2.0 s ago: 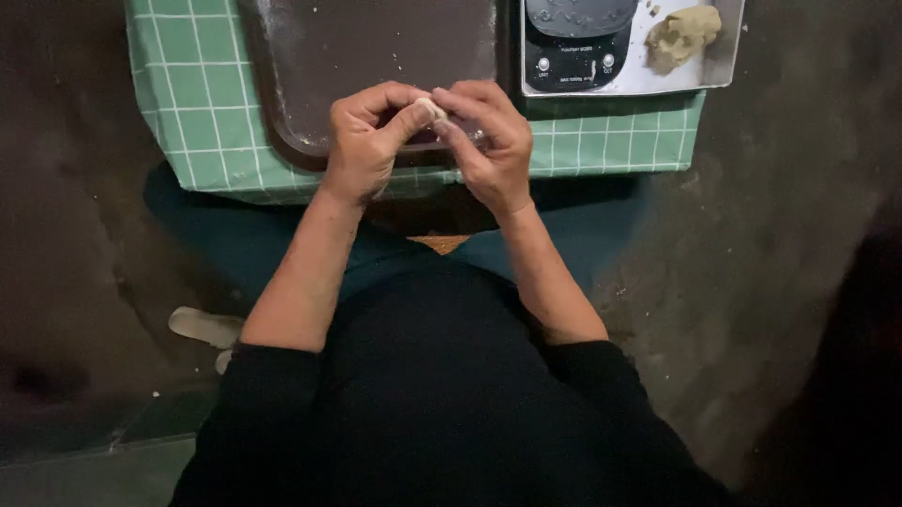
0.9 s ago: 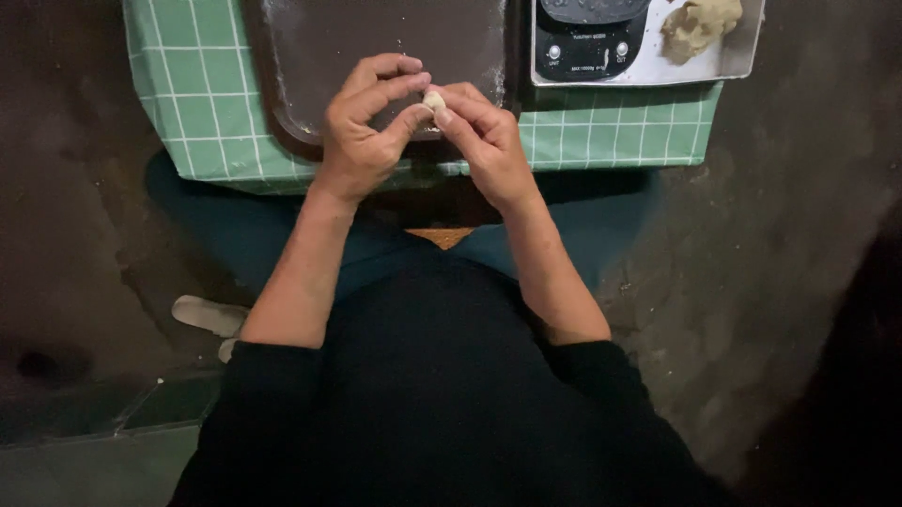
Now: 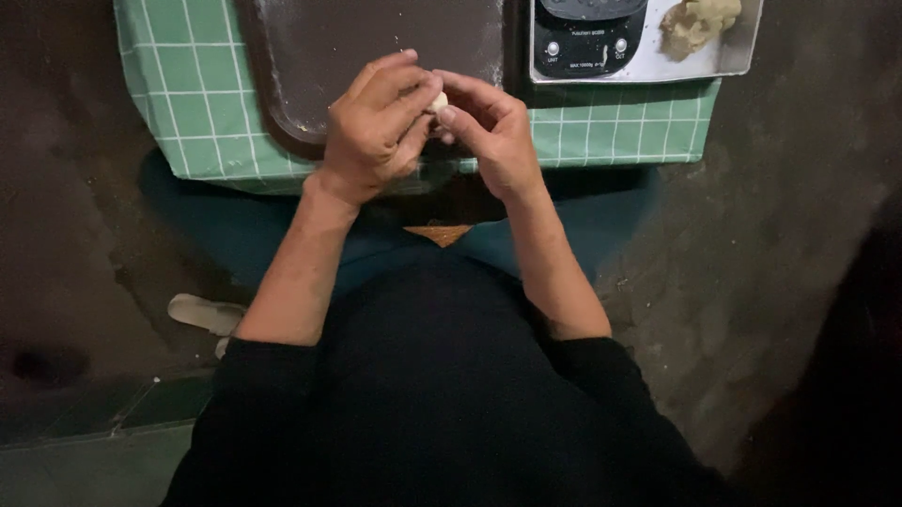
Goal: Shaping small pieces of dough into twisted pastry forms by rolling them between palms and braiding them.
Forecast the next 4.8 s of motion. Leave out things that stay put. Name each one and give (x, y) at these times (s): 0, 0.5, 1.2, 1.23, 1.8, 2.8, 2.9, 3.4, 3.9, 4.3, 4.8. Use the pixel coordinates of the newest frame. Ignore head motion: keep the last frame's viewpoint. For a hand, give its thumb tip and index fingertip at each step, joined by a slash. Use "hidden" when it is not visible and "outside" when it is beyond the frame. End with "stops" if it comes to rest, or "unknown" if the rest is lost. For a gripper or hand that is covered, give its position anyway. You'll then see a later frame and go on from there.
left hand: (430, 112)/(435, 82) (437, 119)/(443, 99) (386, 82)/(385, 7) (382, 84)/outside (390, 127)/(462, 40) (360, 200)/(404, 53) (369, 181)/(403, 47) (351, 210)/(382, 46) (353, 80)/outside (355, 114)/(443, 43) (371, 128)/(426, 37)
right hand: (446, 113)/(438, 83) (455, 109)/(448, 92) (420, 143)/(413, 109) (410, 154)/(404, 109) (438, 218)/(418, 67) (415, 253)/(390, 104) (407, 266)/(368, 123) (393, 273)/(362, 143) (396, 258)/(376, 121) (435, 178)/(422, 27) (403, 251)/(365, 116)

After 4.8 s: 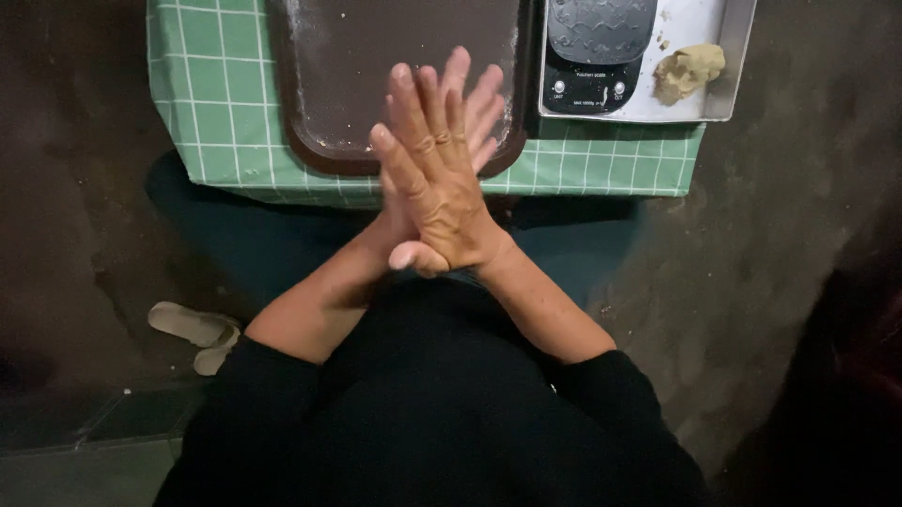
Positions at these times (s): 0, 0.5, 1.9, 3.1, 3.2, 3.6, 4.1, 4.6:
left hand: (384, 145)/(439, 66) (359, 136)/(425, 70) (391, 163)/(432, 70) (376, 134)/(448, 79) (346, 129)/(406, 40) (377, 262)/(357, 144) (375, 109)/(476, 86) (367, 275)/(359, 136)
right hand: (407, 265)/(380, 134) (388, 245)/(365, 121) (407, 224)/(397, 102) (438, 197)/(436, 72) (415, 222)/(403, 102) (390, 266)/(357, 150) (420, 231)/(405, 86) (387, 297)/(365, 156)

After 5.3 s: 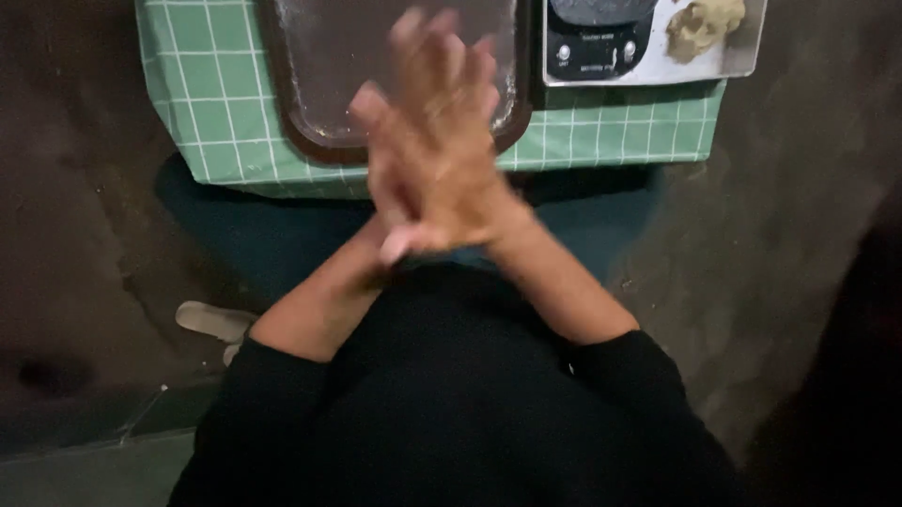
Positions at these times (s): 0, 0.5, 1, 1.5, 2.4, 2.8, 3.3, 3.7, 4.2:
left hand: (364, 185)/(371, 46) (316, 114)/(383, 12) (347, 107)/(459, 71) (382, 276)/(347, 124) (375, 141)/(416, 19) (426, 164)/(460, 42) (425, 132)/(473, 37) (435, 139)/(457, 38) (434, 136)/(454, 48)
right hand: (391, 246)/(370, 95) (388, 261)/(359, 116) (415, 206)/(416, 43) (396, 261)/(372, 114) (471, 228)/(468, 89) (507, 206)/(498, 66) (509, 201)/(501, 55) (511, 180)/(483, 59) (488, 178)/(482, 66)

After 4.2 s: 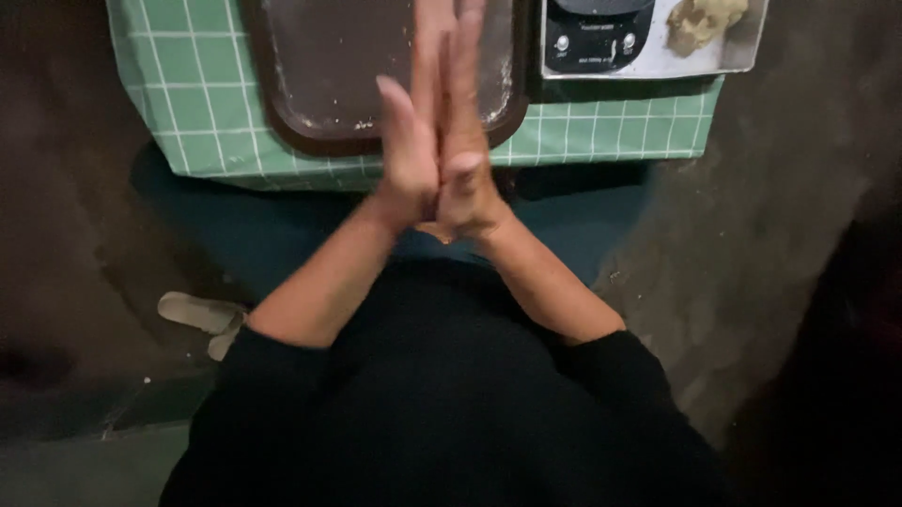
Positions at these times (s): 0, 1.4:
right hand: (477, 168)/(472, 50) (477, 83)/(498, 14)

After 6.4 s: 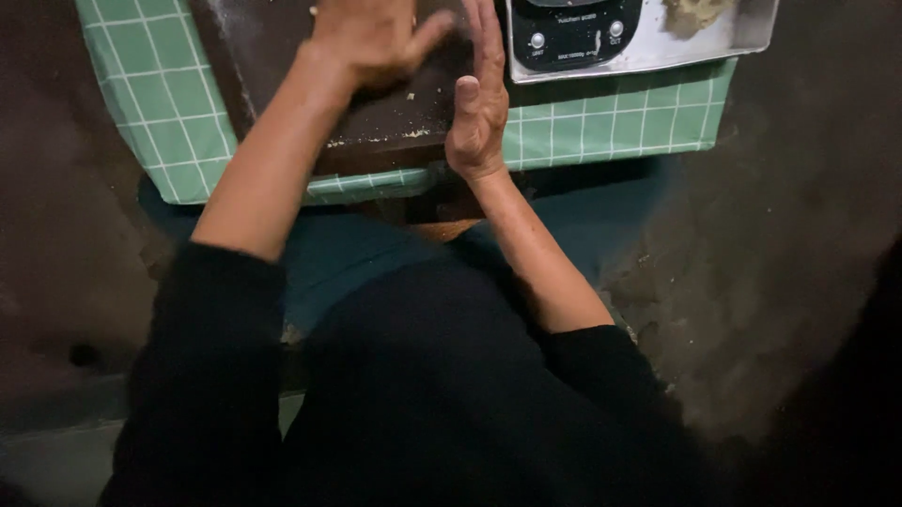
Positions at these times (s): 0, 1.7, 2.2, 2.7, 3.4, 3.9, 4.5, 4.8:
small pale piece of dough: hidden hidden (367, 42) (389, 22) (355, 88) (407, 15) (393, 17) (400, 32)
right hand: (470, 88)/(485, 9) (481, 83)/(499, 4) (484, 84)/(498, 8) (487, 78)/outside (414, 99)/(421, 79) (421, 54)/(430, 54) (422, 22)/(402, 2) (425, 35)/(412, 12)

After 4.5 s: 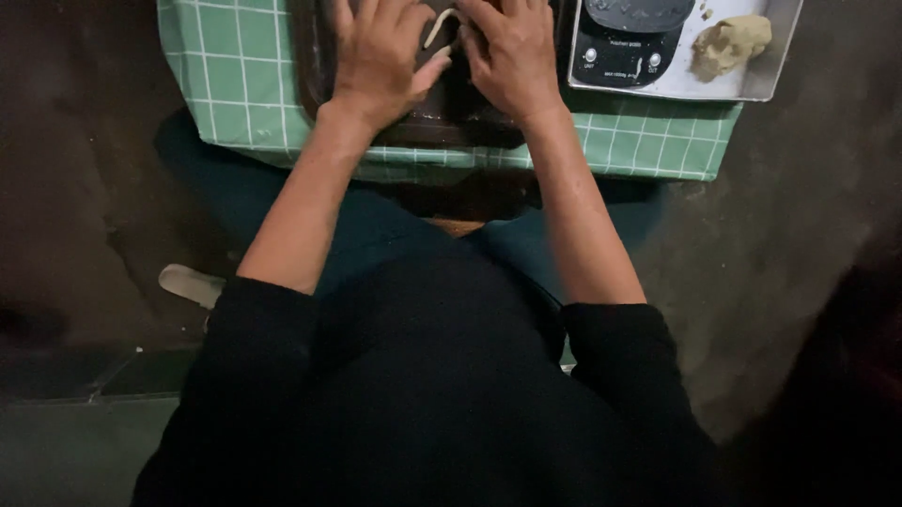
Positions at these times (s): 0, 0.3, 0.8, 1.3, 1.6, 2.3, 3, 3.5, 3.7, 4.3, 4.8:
small pale piece of dough: (447, 16) (448, 32) (450, 59) (452, 70) (454, 73) (456, 71) (465, 70) (465, 77) stops
left hand: (437, 56)/(427, 20) (427, 49)/(419, 36) (431, 60)/(427, 61) (433, 73)/(435, 58) (433, 74)/(430, 71) (434, 73)/(434, 65) (443, 67)/(449, 54) (447, 77)/(451, 63) stops
right hand: (473, 26)/(461, 2) (470, 39)/(465, 15) (482, 71)/(474, 59) (483, 83)/(480, 59) (479, 79)/(477, 69) (476, 74)/(475, 65) (485, 95)/(478, 75) (488, 78)/(488, 57) (491, 77)/(484, 63) (490, 83)/(484, 67) (484, 92)/(482, 71)

